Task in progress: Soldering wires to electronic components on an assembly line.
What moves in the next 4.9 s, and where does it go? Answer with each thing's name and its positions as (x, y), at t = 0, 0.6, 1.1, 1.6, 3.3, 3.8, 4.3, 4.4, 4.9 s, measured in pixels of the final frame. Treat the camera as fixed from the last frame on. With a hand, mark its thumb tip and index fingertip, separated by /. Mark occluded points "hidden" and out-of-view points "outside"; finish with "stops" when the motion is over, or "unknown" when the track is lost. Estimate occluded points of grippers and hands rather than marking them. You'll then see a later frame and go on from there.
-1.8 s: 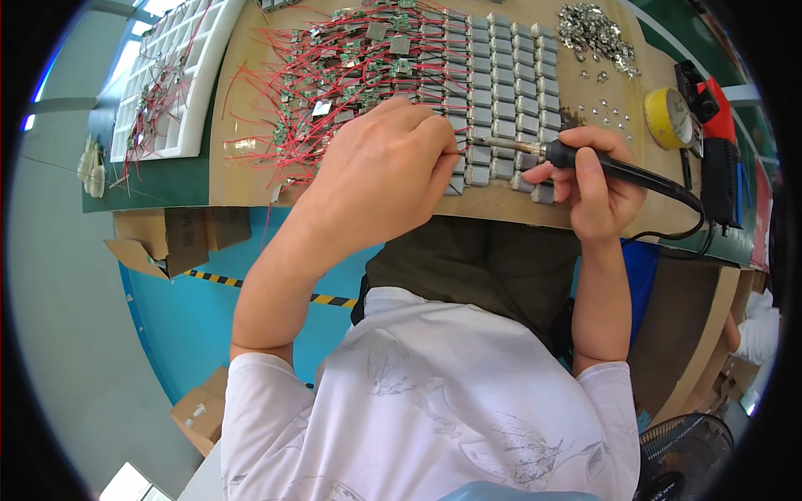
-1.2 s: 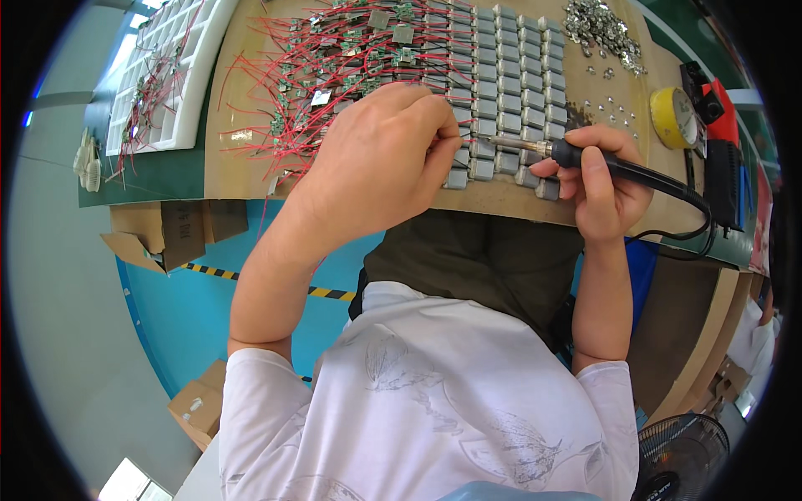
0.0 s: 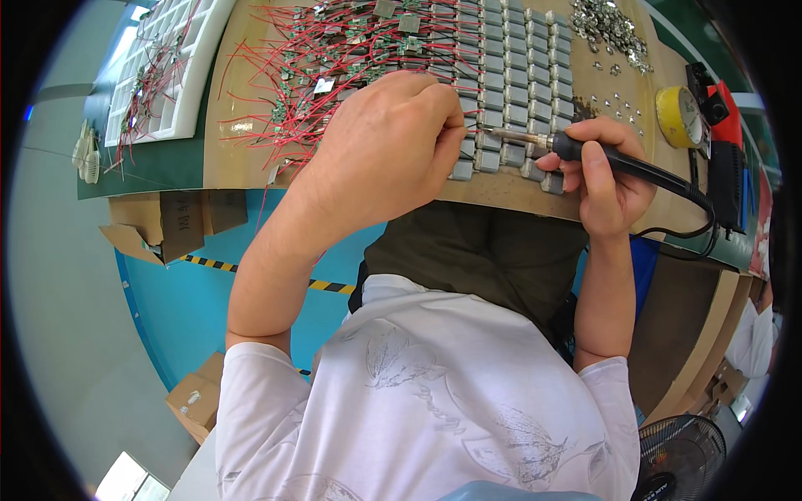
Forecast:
black-handled soldering iron: (586, 152) (593, 157) (592, 158) (592, 157) (584, 166) (583, 167) (593, 162) (593, 162) (603, 157)
right hand: (585, 141)/(573, 125) (592, 146)/(580, 131) (591, 150)/(579, 134) (591, 148)/(581, 135) (584, 157)/(573, 145) (582, 160)/(572, 144) (594, 153)/(584, 139) (595, 153)/(584, 137) (605, 150)/(593, 131)

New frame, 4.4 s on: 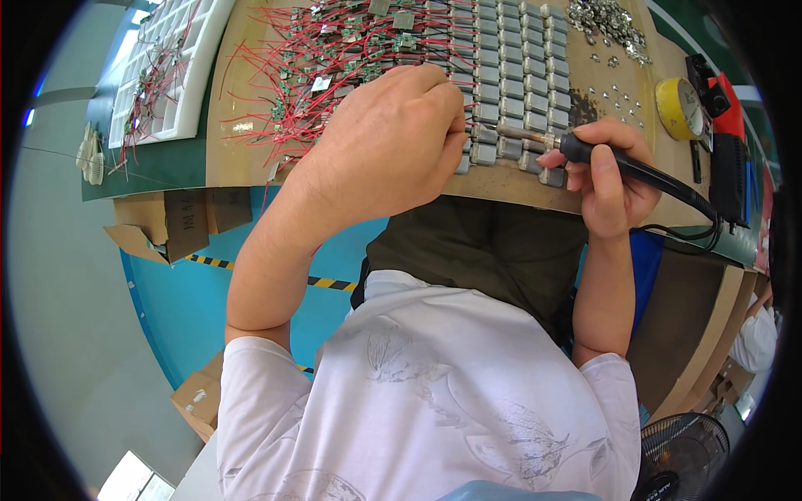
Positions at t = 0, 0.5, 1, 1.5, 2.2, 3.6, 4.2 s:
black-handled soldering iron: (591, 154) (601, 149) (601, 145) (616, 152) (618, 140) stops
right hand: (593, 144)/(581, 129) (603, 141)/(590, 122) (605, 137)/(592, 119) (619, 143)/(605, 125) (616, 128)/(602, 111) (614, 131)/(599, 114) (614, 131)/(601, 107)

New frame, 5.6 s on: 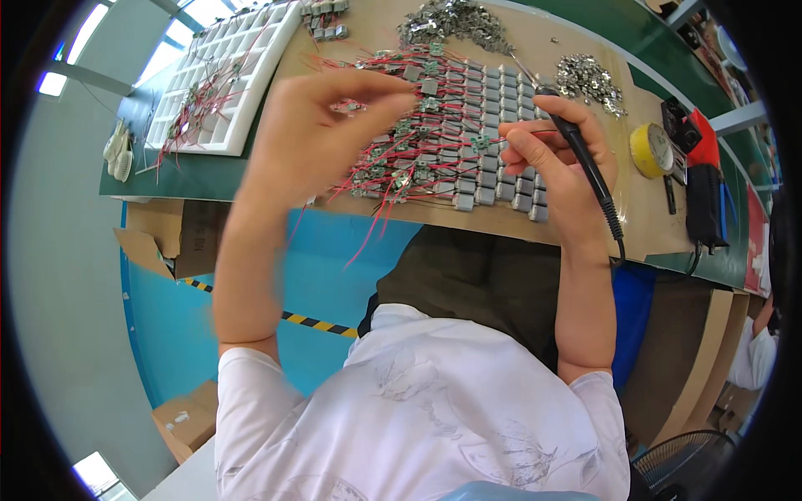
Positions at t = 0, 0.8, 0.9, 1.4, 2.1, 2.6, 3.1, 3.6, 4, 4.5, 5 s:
black-handled soldering iron: (570, 132) (571, 147) (568, 145) (619, 180) (656, 231) (685, 263) (670, 230) (648, 238) (556, 279) (694, 234) hidden
small green circuit board with red wires: (481, 144) (491, 178) (494, 177) (498, 230) (521, 243) (404, 290) (413, 317) (455, 295) (501, 268) (575, 220) (621, 135)
left hand: (388, 96)/(393, 83) (473, 179)/(482, 162) (477, 180)/(480, 164) (498, 215)/(491, 214) (525, 222)/(520, 222) (396, 274)/(389, 278) (415, 309)/(408, 310) (547, 249)/(540, 249) (637, 191)/(627, 186) (569, 193)/(568, 202) (608, 94)/(596, 111)
right hand: (518, 135)/(532, 100) (521, 154)/(532, 111) (518, 159)/(530, 113) (578, 179)/(595, 147) (636, 231)/(648, 202) (689, 262)/(690, 233) (670, 220)/(673, 203) (640, 228)/(639, 220) (558, 275)/(542, 273) (685, 225)/(683, 211) unknown

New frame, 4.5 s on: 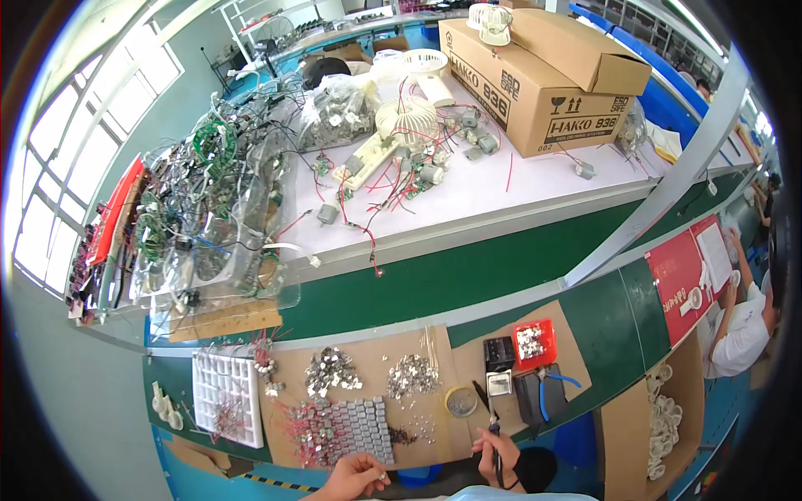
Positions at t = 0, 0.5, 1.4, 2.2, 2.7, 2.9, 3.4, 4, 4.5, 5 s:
black-handled soldering iron: (495, 442) (542, 413) (594, 406) (594, 405) (593, 407) (593, 408) (591, 410) (589, 413) (633, 382) (629, 388)
small green circuit board with red wires: (382, 477) (364, 472) hidden hidden hidden hidden hidden hidden hidden hidden
short black wire with metal tab: hidden hidden hidden hidden hidden hidden hidden hidden (590, 364) (580, 402)
left hand: (379, 469)/(380, 470) (361, 460)/(361, 462) (469, 114)/(448, 110) (471, 124)/(455, 122) (457, 130)/(446, 122) (461, 133)/(452, 125) (442, 113)/(427, 114) (387, 67)/(384, 67) (565, 375)/(588, 366) (551, 413)/(570, 402)
right hand: (486, 440)/(482, 434) (532, 415)/(533, 402) (586, 414)/(588, 399) (585, 409)/(586, 399) unknown

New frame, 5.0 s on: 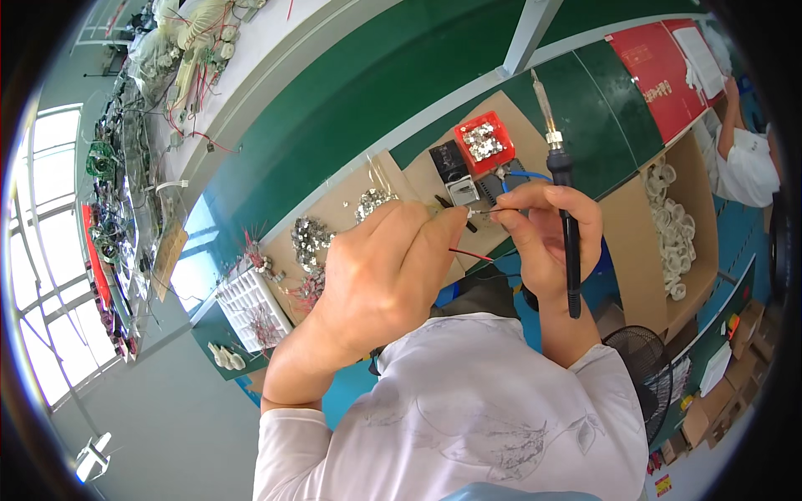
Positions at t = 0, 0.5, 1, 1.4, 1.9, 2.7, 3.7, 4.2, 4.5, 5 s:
black-handled soldering iron: (564, 190) (509, 223) (480, 240) (477, 280) (466, 306) (448, 262) (452, 267) (466, 281) (465, 292) (460, 291)
short black wire with metal tab: (484, 212) (449, 240) (451, 256) (452, 285) (447, 309) (433, 279) (434, 273) stops
left hand: (448, 230)/(458, 215) (421, 250)/(419, 242) (438, 271)/(438, 265) (439, 257)/(438, 250) (447, 310)/(445, 307) (430, 283)/(429, 284) (433, 275)/(431, 277) stops
right hand: (502, 222)/(544, 188) (473, 240)/(481, 228) (465, 252)/(468, 249) (462, 280)/(464, 284) (453, 307)/(454, 309) (444, 264)/(433, 267) (448, 270)/(437, 272) (466, 296)/(468, 269) (464, 298)/(466, 286) (458, 295)/(461, 286)

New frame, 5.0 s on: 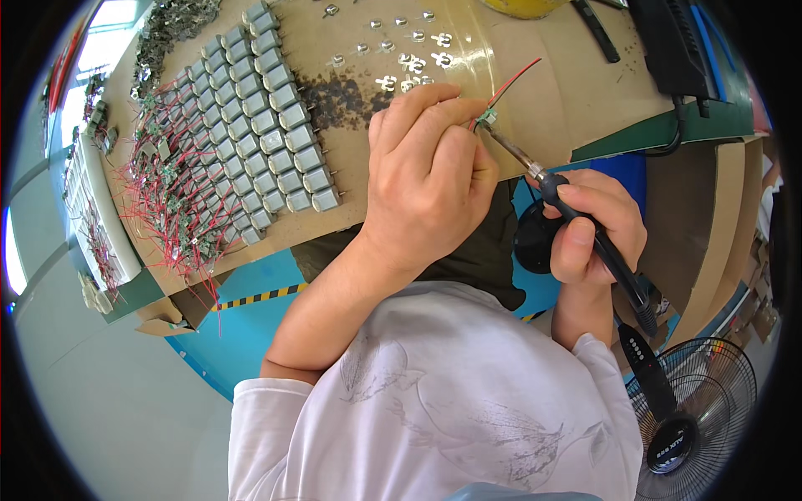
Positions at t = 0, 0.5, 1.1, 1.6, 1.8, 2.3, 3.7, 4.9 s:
black-handled soldering iron: (568, 204) (563, 201) (562, 202) (582, 206) (593, 193) (605, 87) (611, 140) (274, 204)
small green circuit board with red wires: (486, 116) (487, 115) (487, 116) (487, 117) (487, 117) (488, 120) (486, 204) (229, 295)
short black wire with metal tab: (477, 128) (478, 126) (477, 127) (477, 128) (477, 128) (479, 130) (458, 199) hidden
right hand: (564, 215)/(568, 190) (556, 209)/(562, 185) (556, 211)/(561, 186) (582, 227)/(584, 190) (595, 215)/(597, 177) (552, 100)/(563, 72) (547, 172)/(574, 136) (295, 257)/(257, 235)

